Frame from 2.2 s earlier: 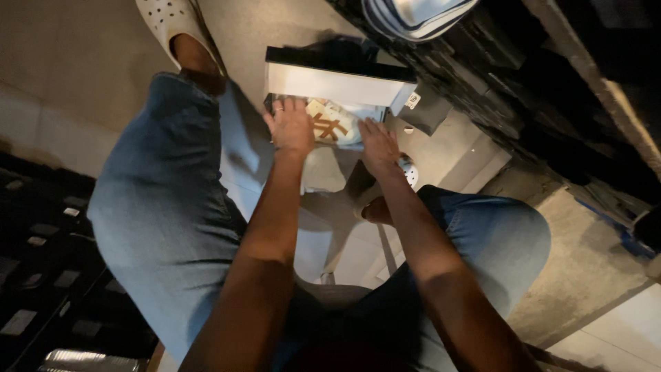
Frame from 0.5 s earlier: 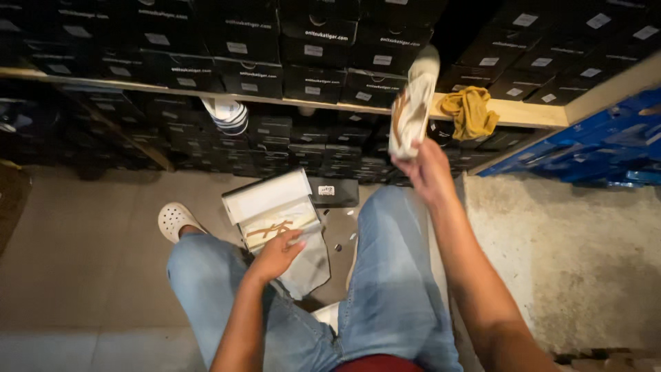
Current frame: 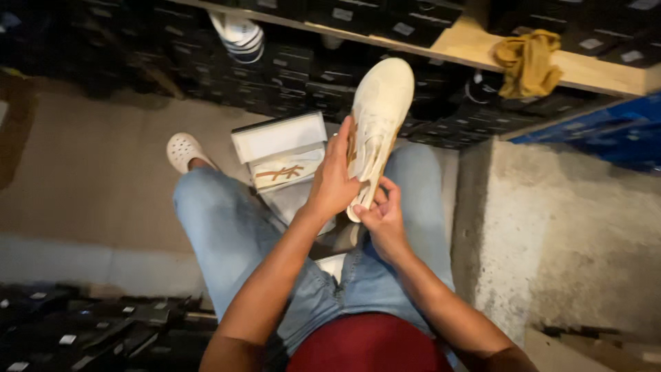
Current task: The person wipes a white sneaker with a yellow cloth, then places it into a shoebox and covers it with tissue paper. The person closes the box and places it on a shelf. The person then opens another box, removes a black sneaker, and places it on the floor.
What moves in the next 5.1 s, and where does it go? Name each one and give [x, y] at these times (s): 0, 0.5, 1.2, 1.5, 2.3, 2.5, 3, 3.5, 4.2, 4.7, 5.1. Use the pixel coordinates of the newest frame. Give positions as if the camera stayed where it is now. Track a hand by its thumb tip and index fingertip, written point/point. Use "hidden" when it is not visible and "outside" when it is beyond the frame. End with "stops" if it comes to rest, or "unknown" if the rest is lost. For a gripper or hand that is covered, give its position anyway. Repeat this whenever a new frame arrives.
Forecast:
white sneaker with tan stripes: [378, 129] [330, 138] [291, 138] [310, 139] [304, 155] [295, 153] [293, 167] [285, 164] [279, 160] stops
left hand: [359, 180]/[350, 121] [306, 166]/[302, 130] [296, 171]/[271, 148] [298, 164]/[275, 157] [264, 147]/[249, 155] [258, 147]/[240, 155] [268, 163]/[247, 164] [262, 157]/[242, 157] [260, 158]/[237, 158] [260, 155]/[236, 160] [262, 162]/[240, 167]
right hand: [355, 211]/[377, 183] [371, 169]/[389, 144] [309, 205]/[321, 178] [348, 182]/[348, 147] [342, 164]/[344, 124] [333, 152]/[325, 120] [325, 169]/[321, 150] [315, 160]/[312, 144] [310, 154]/[304, 138] [309, 160]/[302, 142] [302, 176]/[297, 144]

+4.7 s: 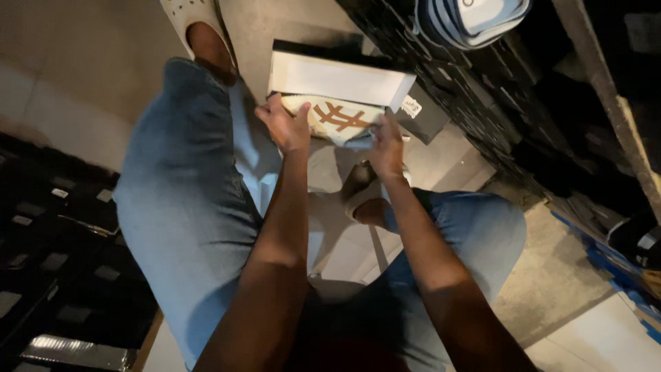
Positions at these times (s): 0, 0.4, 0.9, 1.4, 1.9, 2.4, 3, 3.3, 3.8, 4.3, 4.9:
white sneaker with tan stripes: [333, 118] [334, 116] [332, 115] [333, 111] [337, 114] [333, 114] [333, 114] [333, 113] [344, 132] [373, 212] outside
white sneaker with tan stripes: [304, 124] [304, 124] [304, 124] [304, 124] hidden hidden hidden hidden [311, 146] [333, 227] outside
black shoebox with white interior: [336, 95] [336, 95] [336, 95] [336, 95] [336, 95] [335, 91] [336, 91] [336, 89] [341, 114] [362, 203] outside
white tissue paper: [324, 168] [324, 168] [324, 168] [324, 168] [324, 168] [324, 168] [324, 168] [324, 168] [331, 163] [348, 190] outside
left hand: [314, 97]/[275, 84] [310, 102]/[274, 89] [303, 110]/[284, 93] [299, 106]/[287, 87] [306, 109]/[280, 89] [309, 119]/[282, 91] [301, 118]/[272, 94] [295, 100]/[259, 94] [300, 120]/[281, 119] [299, 210]/[285, 193] outside
right hand: [372, 139]/[378, 111] [350, 152]/[370, 106] [359, 140]/[371, 102] [358, 140]/[371, 97] [343, 159]/[358, 123] [347, 150]/[379, 114] [370, 141]/[391, 120] [366, 133]/[385, 115] [378, 157]/[398, 129] [420, 184]/[433, 157] outside

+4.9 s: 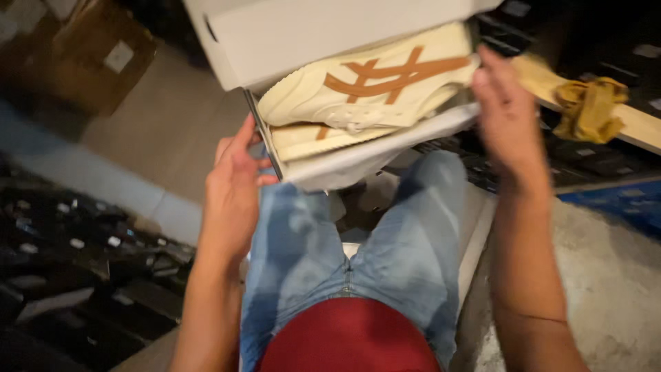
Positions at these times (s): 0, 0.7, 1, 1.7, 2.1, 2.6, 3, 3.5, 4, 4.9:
white sneaker with tan stripes: [372, 88] [396, 172] [389, 174] [400, 135] [400, 135] hidden hidden hidden hidden hidden
white sneaker with tan stripes: [315, 139] [382, 230] [379, 229] [394, 214] [404, 205] hidden hidden hidden hidden hidden
black shoebox with white interior: [356, 72] [368, 161] [368, 161] [361, 158] [361, 158] [361, 158] [421, 189] [363, 151] [399, 163] [360, 213]
white tissue paper: [367, 162] [440, 213] [435, 206] [437, 192] [505, 180] [383, 166] [361, 157] [360, 173] [362, 171] [402, 134]
left hand: [251, 164]/[253, 127] [329, 284]/[334, 248] [377, 308]/[372, 285] [413, 253]/[401, 192] [404, 251]/[385, 187] [326, 149]/[320, 101] [322, 180]/[298, 139] [289, 186]/[278, 169] [285, 123]/[265, 86] [343, 159]/[307, 94]
right hand: [481, 87]/[481, 61] [432, 132]/[427, 111] [420, 136]/[412, 123] [484, 205]/[475, 185] [599, 139]/[599, 102] [375, 122]/[373, 75] [432, 92]/[431, 73] [442, 111]/[425, 114] [470, 233]/[463, 217] [453, 139]/[469, 98]

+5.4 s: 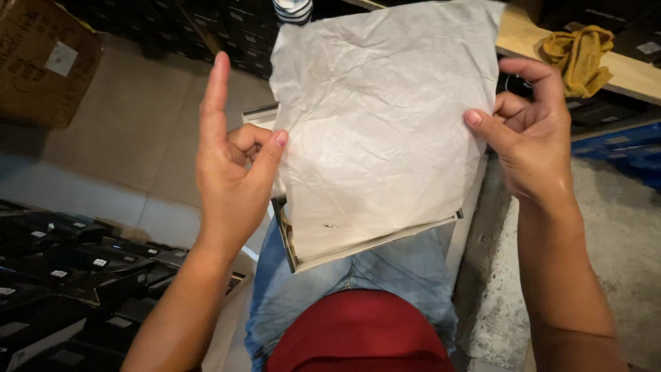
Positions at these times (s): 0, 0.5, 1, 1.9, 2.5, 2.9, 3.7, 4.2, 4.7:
white tissue paper: [382, 124] [381, 134] [376, 140] [374, 207] [366, 192] [370, 197] [364, 197] [369, 198] [369, 220]
left hand: [285, 138]/[217, 71] [296, 157]/[301, 143] [292, 169]/[290, 145] [309, 242]/[299, 197] [307, 220]/[256, 163] [292, 182]/[294, 170] [320, 231]/[267, 168] [320, 232]/[314, 195] [312, 254]/[308, 220]
right hand: [469, 119]/[507, 75] [474, 112]/[504, 114] [463, 151]/[462, 117] [479, 163]/[448, 156] [433, 165]/[439, 108] [435, 169]/[440, 113] [436, 164]/[443, 116] [443, 203]/[435, 167] [456, 219]/[448, 200]

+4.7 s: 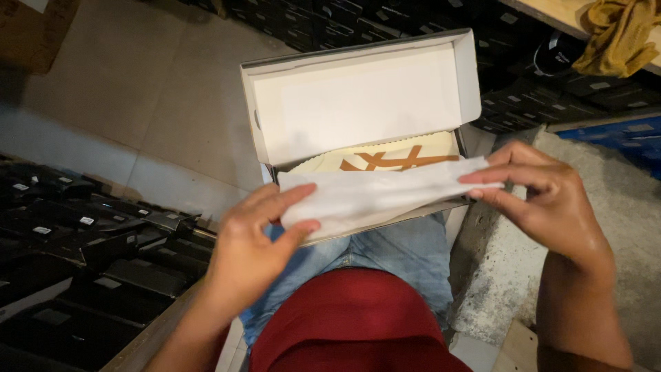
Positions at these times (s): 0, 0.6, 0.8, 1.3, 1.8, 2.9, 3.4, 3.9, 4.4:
white tissue paper: [380, 196] [385, 190] [386, 190] [385, 185] [385, 173] [366, 175] [369, 169] [371, 173] [376, 174]
left hand: [316, 229]/[314, 193] [326, 214]/[319, 194] [331, 224]/[320, 178] [313, 196]/[316, 192] [333, 188]/[316, 151] [297, 200]/[280, 221] [302, 217]/[291, 222] [301, 215]/[272, 201] [309, 222]/[306, 204]
right hand: [474, 201]/[468, 180] [450, 176]/[437, 146] [467, 166]/[440, 143] [453, 153]/[449, 147] [455, 138]/[454, 124] [471, 154]/[493, 112] [491, 155]/[501, 118] [460, 148]/[487, 104] [467, 177]/[476, 146]

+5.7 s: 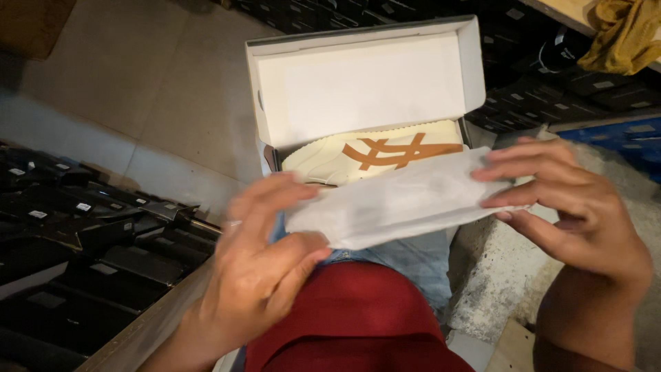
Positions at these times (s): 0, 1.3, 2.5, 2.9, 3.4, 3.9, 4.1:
white tissue paper: [393, 202] [371, 166] [372, 169] [366, 166] [371, 170] [377, 172] [377, 172]
left hand: [324, 251]/[317, 254] [407, 227]/[418, 195] [382, 228]/[322, 148] [376, 217]/[313, 154] [365, 217]/[312, 147] [190, 135]/[189, 99] [197, 97]/[253, 71]
right hand: [497, 221]/[487, 214] [455, 121]/[461, 108] [419, 165]/[426, 138] [411, 149]/[423, 140] [411, 196]/[424, 148] [562, 50]/[502, 43] [510, 25]/[429, 40]

